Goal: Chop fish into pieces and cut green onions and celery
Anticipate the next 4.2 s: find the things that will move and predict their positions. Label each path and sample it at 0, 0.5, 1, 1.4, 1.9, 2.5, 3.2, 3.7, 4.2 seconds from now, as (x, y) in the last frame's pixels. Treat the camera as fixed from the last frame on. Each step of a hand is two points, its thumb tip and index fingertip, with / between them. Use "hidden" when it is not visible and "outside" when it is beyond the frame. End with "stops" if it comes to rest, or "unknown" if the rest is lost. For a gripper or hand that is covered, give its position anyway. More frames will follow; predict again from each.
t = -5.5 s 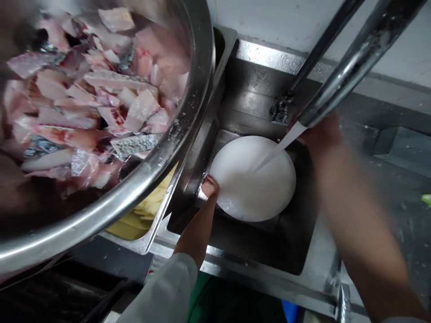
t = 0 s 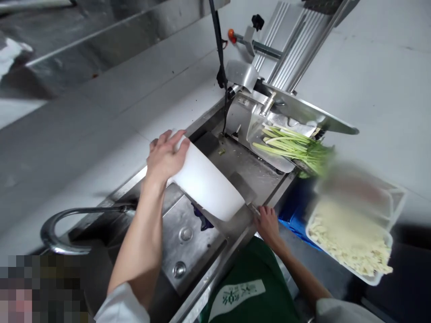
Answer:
round white cutting board: (205, 181) (210, 186) (211, 185) (215, 174) (212, 167) (207, 181) (206, 170) (198, 169) (190, 171)
steel cleaver: (244, 191) (259, 207) (284, 177) (278, 160) (259, 147) stops
purple and gray cloth: (201, 216) (201, 216) (201, 216) (201, 216) (201, 216) (201, 216) (201, 216) (201, 216) (193, 186)
left hand: (153, 139)/(151, 131) (152, 131)/(153, 126) (147, 136)/(147, 133) (161, 140)/(141, 129) (157, 148)/(132, 138) (134, 216)/(136, 213) (165, 221)/(171, 216) (153, 230)/(162, 224) (166, 221)/(164, 225)
right hand: (222, 214)/(222, 206) (233, 223)/(233, 224) (259, 201)/(263, 203) (253, 176)/(261, 175) (210, 202)/(201, 214) (209, 183)/(206, 181) (212, 172)/(215, 168) (180, 181)/(187, 168) (142, 215)/(140, 216)

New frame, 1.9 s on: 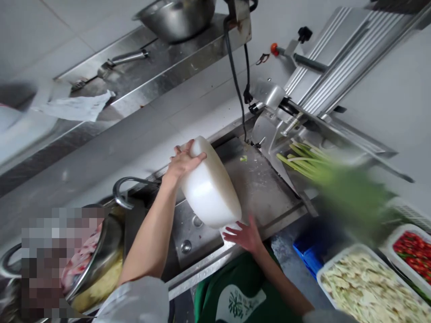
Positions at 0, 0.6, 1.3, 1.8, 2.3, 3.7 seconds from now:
round white cutting board: (210, 184) (208, 194) (216, 183) (208, 179) (201, 178) (201, 178)
purple and gray cloth: (208, 228) (208, 228) (208, 228) (208, 228) (209, 191) (177, 188)
left hand: (173, 154)/(159, 140) (146, 202)/(149, 200) (171, 215)/(178, 212) (161, 218)/(170, 216) (175, 214)/(172, 217) (121, 206)/(124, 209)
right hand: (212, 213)/(202, 221) (216, 195)/(217, 191) (225, 185)/(231, 182) (193, 184)/(203, 174) (155, 203)/(154, 203) (135, 202)/(134, 204)

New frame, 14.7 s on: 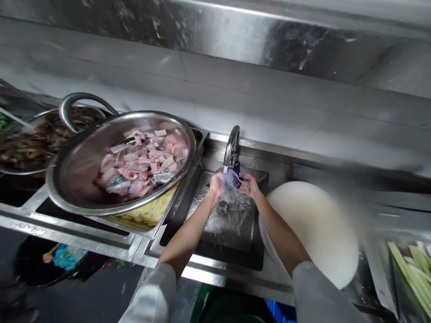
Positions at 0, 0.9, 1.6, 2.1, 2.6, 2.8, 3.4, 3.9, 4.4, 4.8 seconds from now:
purple and gray cloth: (230, 181) (224, 198) (213, 223) (221, 233) (216, 232) (221, 235) (342, 232) (220, 268) (273, 270) outside
curved chrome faucet: (232, 146) (232, 146) (229, 143) (224, 159) stops
left hand: (194, 174)/(196, 173) (191, 203)/(192, 199) (181, 241)/(180, 240) (173, 226)/(179, 223) (181, 211)/(184, 212) (194, 220)/(193, 218) unknown

